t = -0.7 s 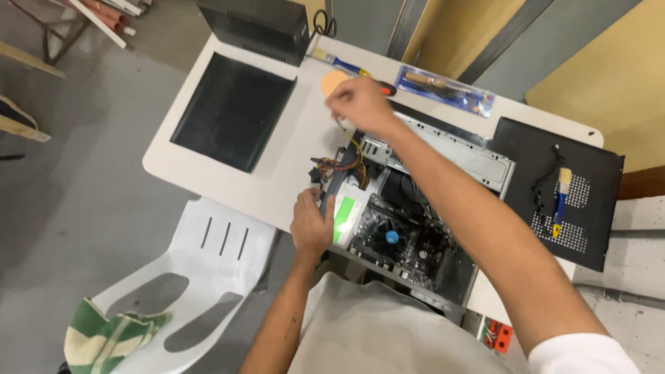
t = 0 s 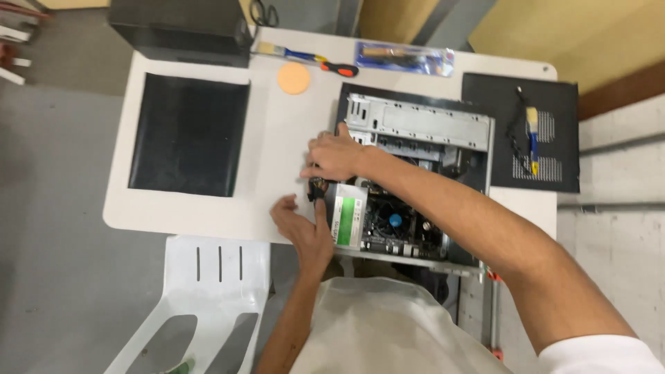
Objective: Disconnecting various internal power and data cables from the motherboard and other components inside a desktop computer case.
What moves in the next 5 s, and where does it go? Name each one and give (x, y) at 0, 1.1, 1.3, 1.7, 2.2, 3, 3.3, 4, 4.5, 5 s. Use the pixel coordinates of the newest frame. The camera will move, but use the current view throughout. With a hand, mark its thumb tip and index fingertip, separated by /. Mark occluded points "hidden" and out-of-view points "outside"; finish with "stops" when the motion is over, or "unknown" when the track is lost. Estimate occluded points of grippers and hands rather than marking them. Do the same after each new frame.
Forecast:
multicolored power supply cable bundle: (318, 185) (352, 163) (341, 171) (324, 175) stops
thin cable with small white connector: hidden (371, 191) (361, 206) (376, 205) (436, 199) (366, 185) (365, 187) (367, 187) (401, 196) (389, 198)
left hand: (313, 199)/(296, 195) (348, 181)/(361, 166) (361, 195)/(353, 188) (298, 189)/(301, 181) (306, 202)/(296, 190) (338, 215)/(289, 206) (339, 214)/(289, 206) (341, 213)/(292, 204) (347, 214)/(297, 203) (371, 216)/(359, 201)
right hand: (303, 176)/(319, 173) (371, 200)/(370, 196) (348, 211)/(349, 202) (380, 209)/(374, 202) (441, 206)/(436, 199) (375, 198)/(385, 202) (377, 203)/(387, 205) (379, 199)/(384, 198) (400, 201)/(400, 192) (387, 202)/(388, 194)

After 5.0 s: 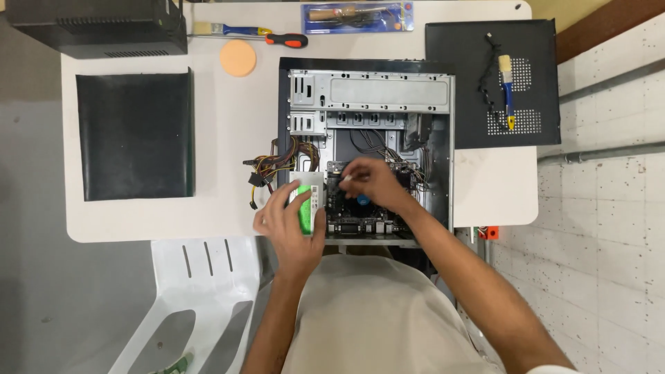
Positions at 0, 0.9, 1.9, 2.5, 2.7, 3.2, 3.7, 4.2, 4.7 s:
left hand: (318, 206)/(300, 193) (314, 199)/(316, 190) (338, 195)/(341, 202) (345, 190)/(346, 188) (344, 190)/(344, 183) (342, 203)/(339, 183) (347, 206)/(341, 184) (341, 204)/(340, 202) (369, 203)/(361, 188)
right hand: (343, 185)/(344, 176) (359, 180)/(356, 172) (338, 235)/(338, 231) (371, 235)/(359, 210) (366, 239)/(349, 221) (365, 238)/(351, 226) (366, 238)/(354, 230) (368, 237)/(359, 230) (467, 204)/(459, 190)

